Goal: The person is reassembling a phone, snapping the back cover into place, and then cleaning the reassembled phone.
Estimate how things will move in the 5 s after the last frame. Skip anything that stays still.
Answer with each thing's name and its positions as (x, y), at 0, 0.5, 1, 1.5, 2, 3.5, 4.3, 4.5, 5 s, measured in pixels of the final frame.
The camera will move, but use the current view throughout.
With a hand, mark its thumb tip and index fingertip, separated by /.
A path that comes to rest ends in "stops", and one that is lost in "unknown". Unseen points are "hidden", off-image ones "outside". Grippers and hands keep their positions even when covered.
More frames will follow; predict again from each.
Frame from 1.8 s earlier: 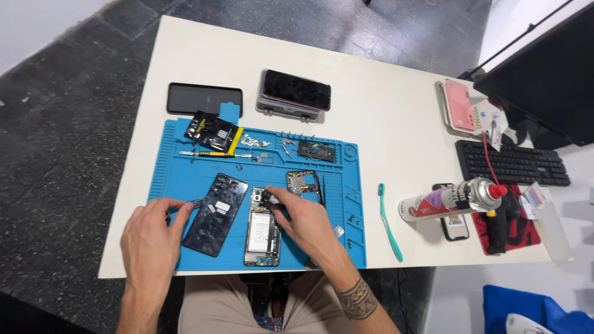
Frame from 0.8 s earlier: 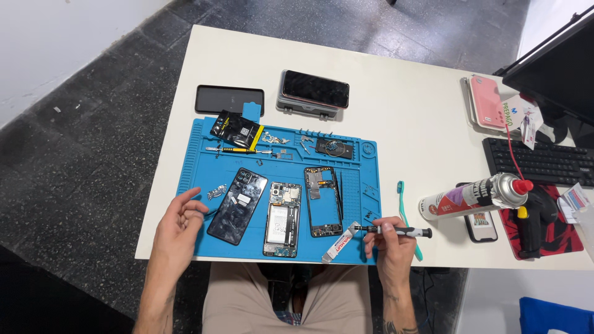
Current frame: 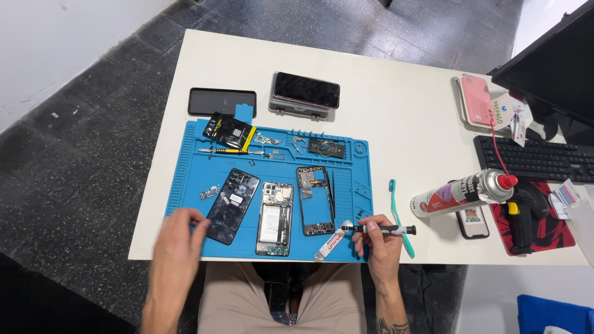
black and silver precision screwdriver: (381, 229) (387, 236) (394, 239) (342, 235) (328, 227) (298, 223) (303, 204) stops
black phone midframe with orange coil: (316, 200) (316, 200) (314, 196) (299, 200) (296, 185) (279, 216) (233, 200) (234, 202) (231, 204)
left hand: (208, 223)/(202, 222) (296, 238)/(294, 232) (311, 237)/(309, 226) (285, 229)/(289, 232) (272, 223)/(274, 228) (268, 234)/(268, 247) (219, 226)/(227, 233) stops
right hand: (370, 222)/(360, 226) (374, 223)/(371, 247) (383, 219)/(376, 241) (330, 235)/(318, 232) (315, 220)/(317, 228) (295, 227)/(300, 232) (286, 262)/(280, 244) stops

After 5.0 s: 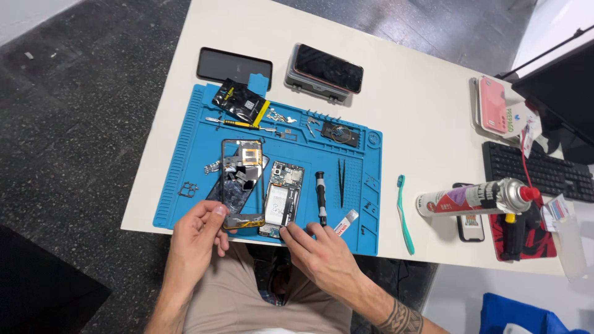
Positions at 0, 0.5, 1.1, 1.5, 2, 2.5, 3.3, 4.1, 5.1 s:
black phone midframe with orange coil: (242, 184) (243, 183) (281, 203) (279, 199) (280, 199) (285, 197) (282, 200) (294, 208) (309, 223)
opened phone body with white battery: (281, 200) (282, 199) (283, 201) (280, 199) (280, 200) (282, 201) (279, 204) (287, 211) (289, 228)
left hand: (222, 209)/(229, 216) (223, 208)/(229, 215) (265, 223)/(258, 220) (270, 216)/(256, 213) (272, 213)/(258, 215) (274, 213)/(262, 217) (268, 208)/(260, 194) (255, 195)/(266, 185) (262, 204)/(307, 192)
right hand: (293, 247)/(283, 229) (305, 247)/(290, 232) (293, 210)/(297, 193) (290, 212)/(297, 198) (297, 204)/(305, 191) (287, 202)/(304, 179) (288, 212)/(306, 190) (300, 206)/(301, 193) (293, 250)/(306, 213)

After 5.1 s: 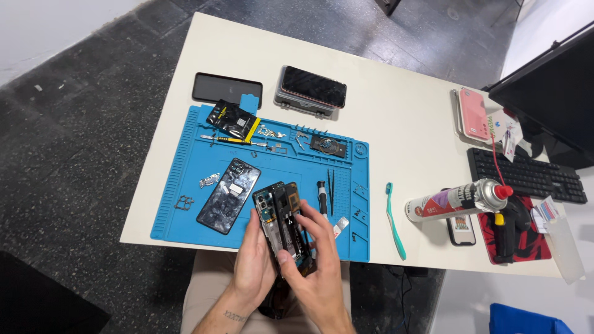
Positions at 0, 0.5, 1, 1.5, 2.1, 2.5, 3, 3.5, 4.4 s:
black phone midframe with orange coil: (297, 225) (285, 229) (287, 233) (286, 234) (288, 240) (289, 244) (286, 255) (300, 272) (280, 222)
opened phone body with white battery: (277, 229) (283, 232) (285, 236) (283, 239) (284, 247) (285, 250) (284, 260) (297, 275) (280, 220)
left hand: (254, 211)/(297, 198) (259, 214)/(304, 203) (263, 219)/(304, 208) (265, 228)/(306, 218) (261, 237)/(309, 227) (266, 248)/(306, 227) (253, 246)/(305, 231) (285, 243)/(316, 289) (262, 228)/(271, 218)
right hand: (281, 251)/(294, 216) (272, 255)/(275, 227) (273, 260)/(276, 227) (274, 268)/(278, 235) (271, 278)/(279, 245) (277, 285)/(284, 253) (297, 288)/(289, 263) (305, 237)/(296, 225) (308, 225)/(301, 217)

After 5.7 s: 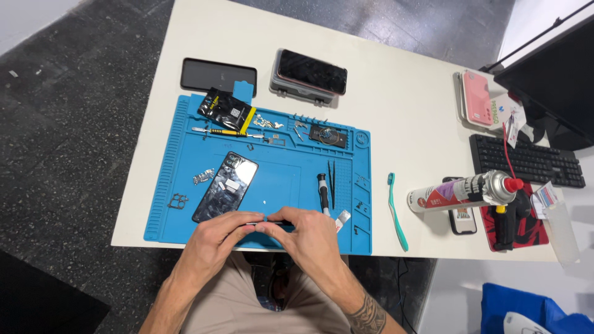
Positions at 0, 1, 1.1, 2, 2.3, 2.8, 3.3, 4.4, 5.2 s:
black phone midframe with orange coil: (265, 225) (282, 220) (281, 222) (285, 219) (274, 220) (268, 222) (250, 223) (289, 238) (293, 213)
opened phone body with white battery: (265, 223) (282, 218) (281, 220) (285, 216) (275, 215) (270, 216) (250, 221) (288, 227) (292, 208)
left hand: (251, 228)/(263, 218) (271, 230)/(282, 210) (267, 229)/(279, 214) (276, 223)/(274, 212) (246, 224)/(257, 212) (248, 225)/(259, 215) (240, 228)/(253, 215) (273, 247)/(285, 228) (273, 217)/(278, 208)
right hand: (258, 226)/(270, 221) (296, 224)/(287, 211) (294, 226)/(284, 213) (304, 229)/(295, 213) (301, 224)/(297, 213) (277, 225)/(295, 223) (258, 226)/(254, 215) (306, 237)/(297, 229) (314, 218)/(305, 207)

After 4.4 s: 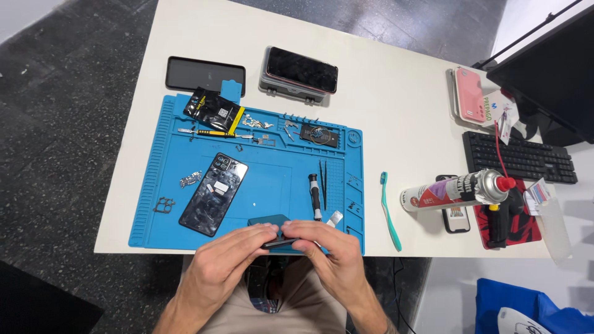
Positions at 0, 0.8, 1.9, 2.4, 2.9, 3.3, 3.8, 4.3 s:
black phone midframe with orange coil: (278, 243) (283, 217) (274, 221) (275, 223) (275, 211) (285, 225) (293, 235) (287, 239)
opened phone body with white battery: (277, 232) (282, 211) (274, 213) (275, 214) (275, 210) (285, 224) (291, 230) (285, 232)
left hand: (262, 253)/(274, 233) (263, 220)/(267, 211) (257, 228)/(262, 214) (259, 230)/(264, 216) (258, 217)/(263, 211) (269, 237)/(271, 224) (275, 252)/(276, 239) (265, 253)/(267, 241)
right hand: (296, 241)/(286, 233) (304, 221)/(295, 210) (291, 224)/(288, 215) (292, 225)/(287, 216) (300, 211)/(290, 205) (300, 218)/(297, 207) (309, 228)/(304, 211) (310, 236)/(297, 221)

